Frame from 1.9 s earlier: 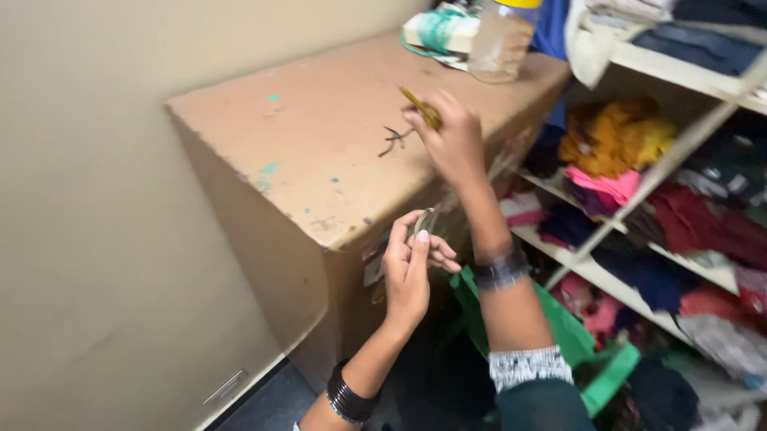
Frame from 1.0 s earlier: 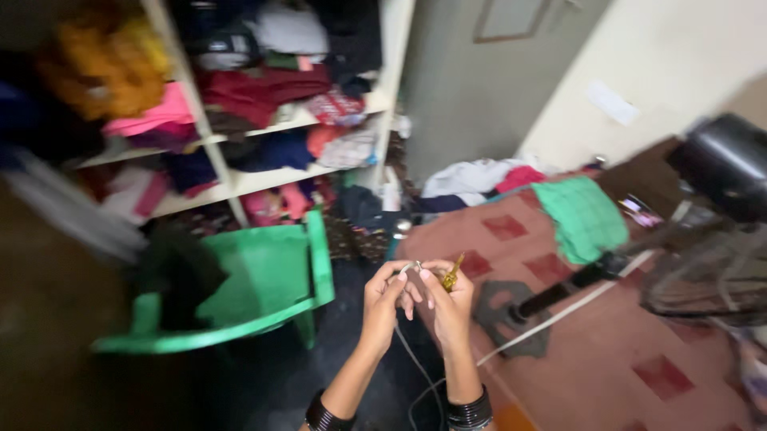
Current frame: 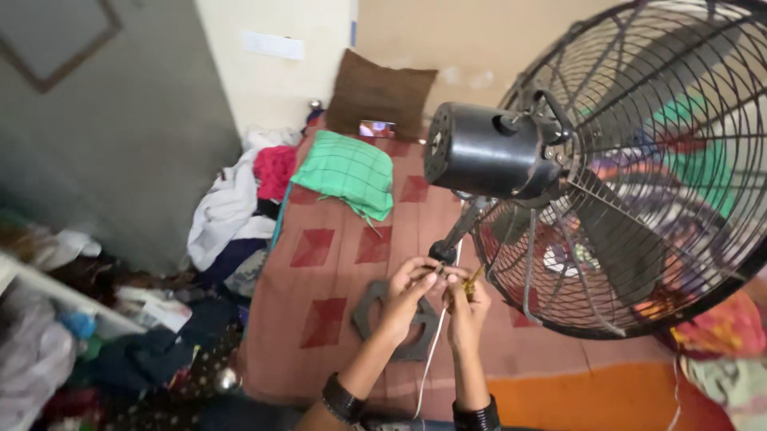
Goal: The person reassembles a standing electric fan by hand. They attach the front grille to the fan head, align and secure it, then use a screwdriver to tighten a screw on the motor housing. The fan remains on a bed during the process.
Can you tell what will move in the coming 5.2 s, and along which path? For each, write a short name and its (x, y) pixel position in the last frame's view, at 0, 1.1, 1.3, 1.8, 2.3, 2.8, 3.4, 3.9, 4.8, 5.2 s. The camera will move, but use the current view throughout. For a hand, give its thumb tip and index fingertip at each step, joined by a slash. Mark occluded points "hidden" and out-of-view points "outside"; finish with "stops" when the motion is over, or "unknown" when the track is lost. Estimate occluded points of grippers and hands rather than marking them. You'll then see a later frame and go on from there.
yellow-handled screwdriver: (470, 285) (484, 222) (490, 222) (485, 224) (479, 219) (476, 256) (461, 273) (447, 266) (449, 258) (442, 251)
small metal link strip: (434, 271) (465, 196) (473, 200) (465, 208) (457, 215) (449, 223) (442, 237) (434, 223) (424, 232) (414, 219)
left hand: (432, 276)/(433, 264) (459, 198)/(464, 198) (465, 203)/(472, 205) (465, 205)/(474, 208) (462, 205)/(471, 207) (452, 221)/(456, 217) (437, 231)/(446, 218) (436, 228)/(444, 222) (426, 219)/(429, 227) (420, 220)/(424, 219)
right hand: (454, 278)/(449, 272) (476, 204)/(482, 198) (487, 206)/(494, 200) (485, 204)/(490, 204) (481, 203)/(480, 206) (472, 234)/(480, 232) (455, 253)/(462, 251) (443, 248)/(448, 246) (434, 243)/(438, 241) (424, 239)/(432, 236)

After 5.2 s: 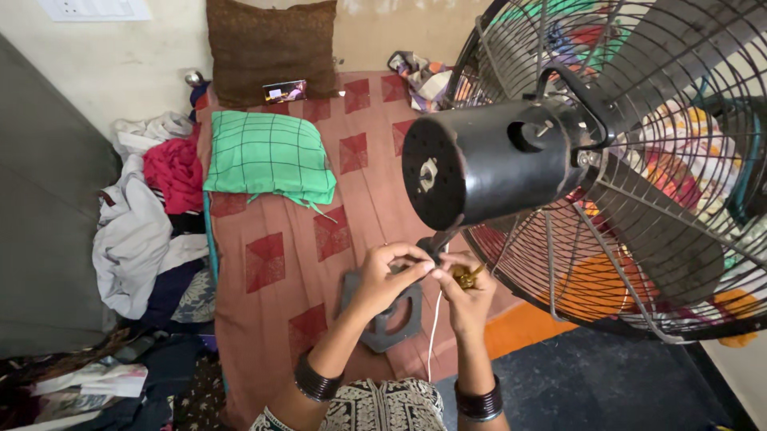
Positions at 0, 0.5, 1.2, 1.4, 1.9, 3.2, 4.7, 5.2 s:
yellow-handled screwdriver: (466, 277) (474, 288) (484, 298) (492, 294) (527, 277) (495, 241) (520, 243) (523, 234)
small metal link strip: (419, 263) (431, 264) (446, 265) (456, 258) (471, 230) hidden hidden hidden
left hand: (429, 263)/(430, 256) (423, 250)/(422, 248) (460, 266)/(457, 268) (466, 260)/(462, 263) (482, 232)/(486, 227) (473, 224)/(475, 216) (479, 225)/(482, 215) (482, 221)/(487, 213)
right hand: (437, 272)/(442, 264) (458, 274)/(456, 274) (463, 278)/(477, 269) (471, 269)/(478, 266) (511, 237)/(518, 232) (502, 217)/(507, 218) (504, 219)/(508, 221) (504, 213)/(509, 212)

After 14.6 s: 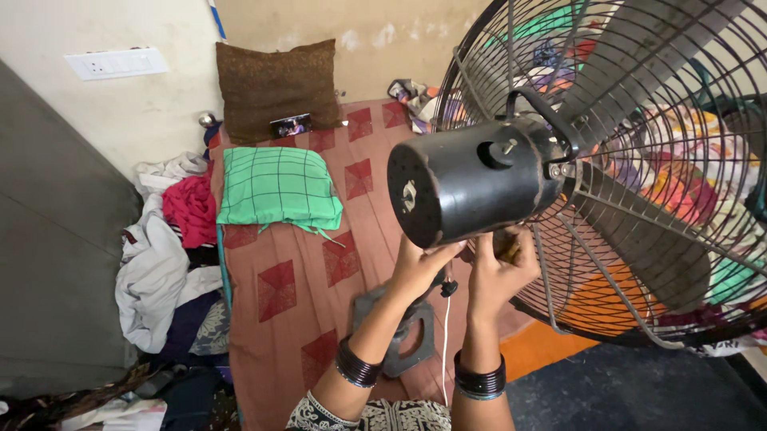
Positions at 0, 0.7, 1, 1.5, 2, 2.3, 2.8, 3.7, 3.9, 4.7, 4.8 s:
left hand: (460, 243)/(460, 226) (462, 239)/(464, 230) (463, 238)/(462, 230) (466, 236)/(461, 231) (461, 235)/(457, 232) (462, 231)/(456, 225) (463, 237)/(461, 235) (460, 233)/(457, 230) (461, 234)/(458, 230) (456, 237)/(455, 234) (446, 236)/(445, 230)

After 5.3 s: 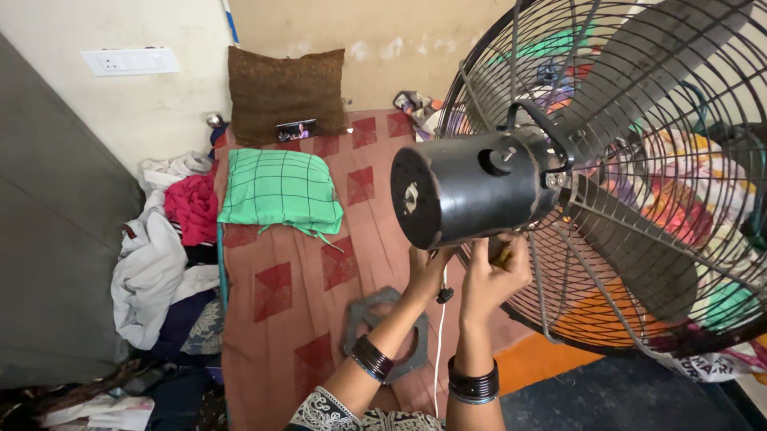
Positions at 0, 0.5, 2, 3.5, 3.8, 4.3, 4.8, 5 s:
black pedestal fan: (546, 178) (542, 178) (559, 178) stops
left hand: (455, 238)/(458, 232) (453, 245)/(454, 236) (461, 248)/(453, 257) (462, 245)/(459, 253) (462, 245)/(459, 249) (457, 256)/(458, 258) stops

